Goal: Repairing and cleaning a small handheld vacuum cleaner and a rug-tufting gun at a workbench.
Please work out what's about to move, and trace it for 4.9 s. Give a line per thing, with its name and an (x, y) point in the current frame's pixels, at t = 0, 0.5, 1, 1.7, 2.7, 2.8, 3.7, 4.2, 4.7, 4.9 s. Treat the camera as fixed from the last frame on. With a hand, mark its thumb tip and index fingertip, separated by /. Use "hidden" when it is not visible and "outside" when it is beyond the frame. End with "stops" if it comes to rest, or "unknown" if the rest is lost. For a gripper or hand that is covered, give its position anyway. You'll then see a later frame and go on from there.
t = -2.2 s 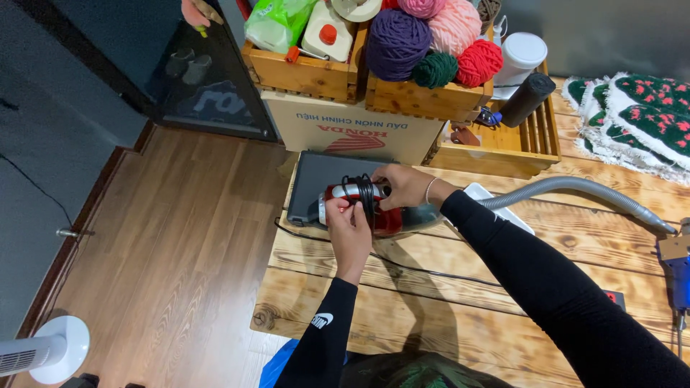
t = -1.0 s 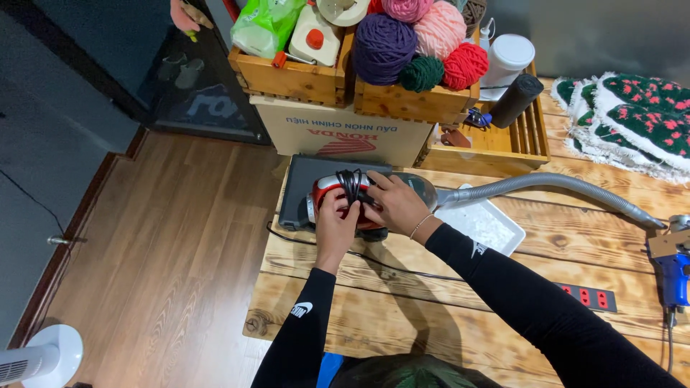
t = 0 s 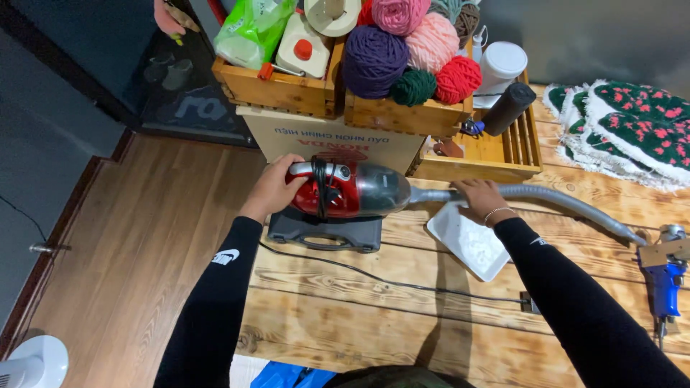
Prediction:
grey ribbed vacuum hose: (544, 194) (549, 194) (543, 234) (516, 249) (465, 263) (465, 263) (461, 260) (461, 267) (436, 264) (431, 267)
left hand: (305, 178)/(301, 162) (298, 175)/(295, 159) (293, 184)/(290, 155) (289, 182)/(281, 160) (286, 182)/(280, 157) (286, 182)/(281, 156) (286, 185)/(277, 159) (333, 266)/(341, 239) (324, 248)/(327, 233) (331, 249)/(334, 233)
right hand: (458, 212)/(451, 185) (565, 207)/(575, 199) (522, 237)/(512, 203) (502, 327)/(491, 308) (343, 251)/(350, 233) (343, 251)/(345, 234) (349, 266)/(343, 236) (352, 266)/(353, 244) (399, 225)/(410, 198) (364, 213)/(374, 172)

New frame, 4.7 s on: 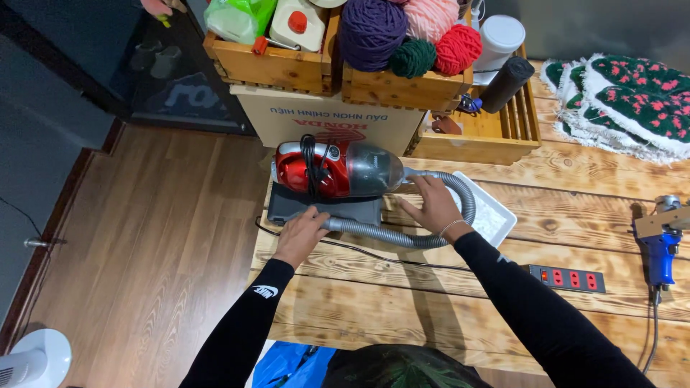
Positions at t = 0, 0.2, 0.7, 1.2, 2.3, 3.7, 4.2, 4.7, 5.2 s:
grey ribbed vacuum hose: (437, 240) (432, 243) (436, 235) (428, 217) (452, 219) (450, 234) stops
white plastic tray: (481, 213) (481, 213) (481, 213) (481, 213) (481, 213) (482, 197) (466, 195) stops
left hand: (325, 231)/(327, 216) (332, 232)/(334, 216) (342, 233)/(337, 218) (330, 232)/(322, 217) (335, 234)/(325, 214) (328, 245)/(298, 204) (427, 271)/(420, 257) (512, 278)/(494, 287) (554, 285)/(533, 297)
right hand: (399, 203)/(408, 177) (364, 193)/(372, 152) (358, 203)/(345, 142) (361, 198)/(344, 137) (391, 245)/(380, 218) (515, 197)/(521, 185) (516, 198)/(513, 187) (628, 266)/(620, 260) (677, 273)/(689, 267)

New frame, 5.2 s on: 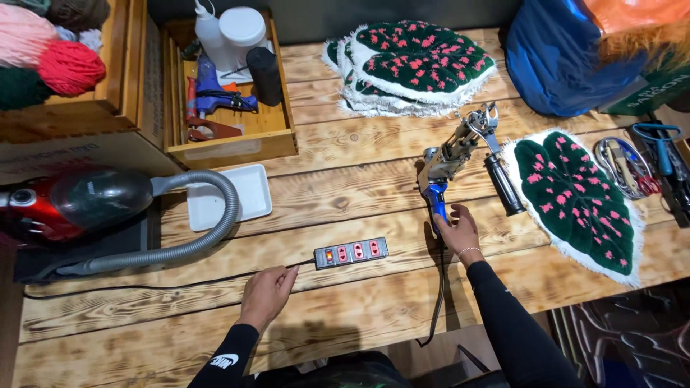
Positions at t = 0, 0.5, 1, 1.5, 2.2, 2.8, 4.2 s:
blue and metal rug-tufting gun: (451, 160) (440, 161) (415, 146) (317, 141) (304, 153) (300, 162) (286, 143)
left hand: (296, 269)/(286, 285) (308, 271)/(298, 284) (345, 230)/(337, 242) (336, 154)/(345, 164) (308, 183)/(304, 170) (303, 197)/(296, 186) (280, 170)/(288, 177)
right hand: (436, 215)/(451, 206) (415, 205)/(420, 212) (393, 200)/(397, 193) (342, 202)/(346, 196) (305, 218)/(302, 211) (287, 225)/(282, 221) (301, 365)/(304, 360)

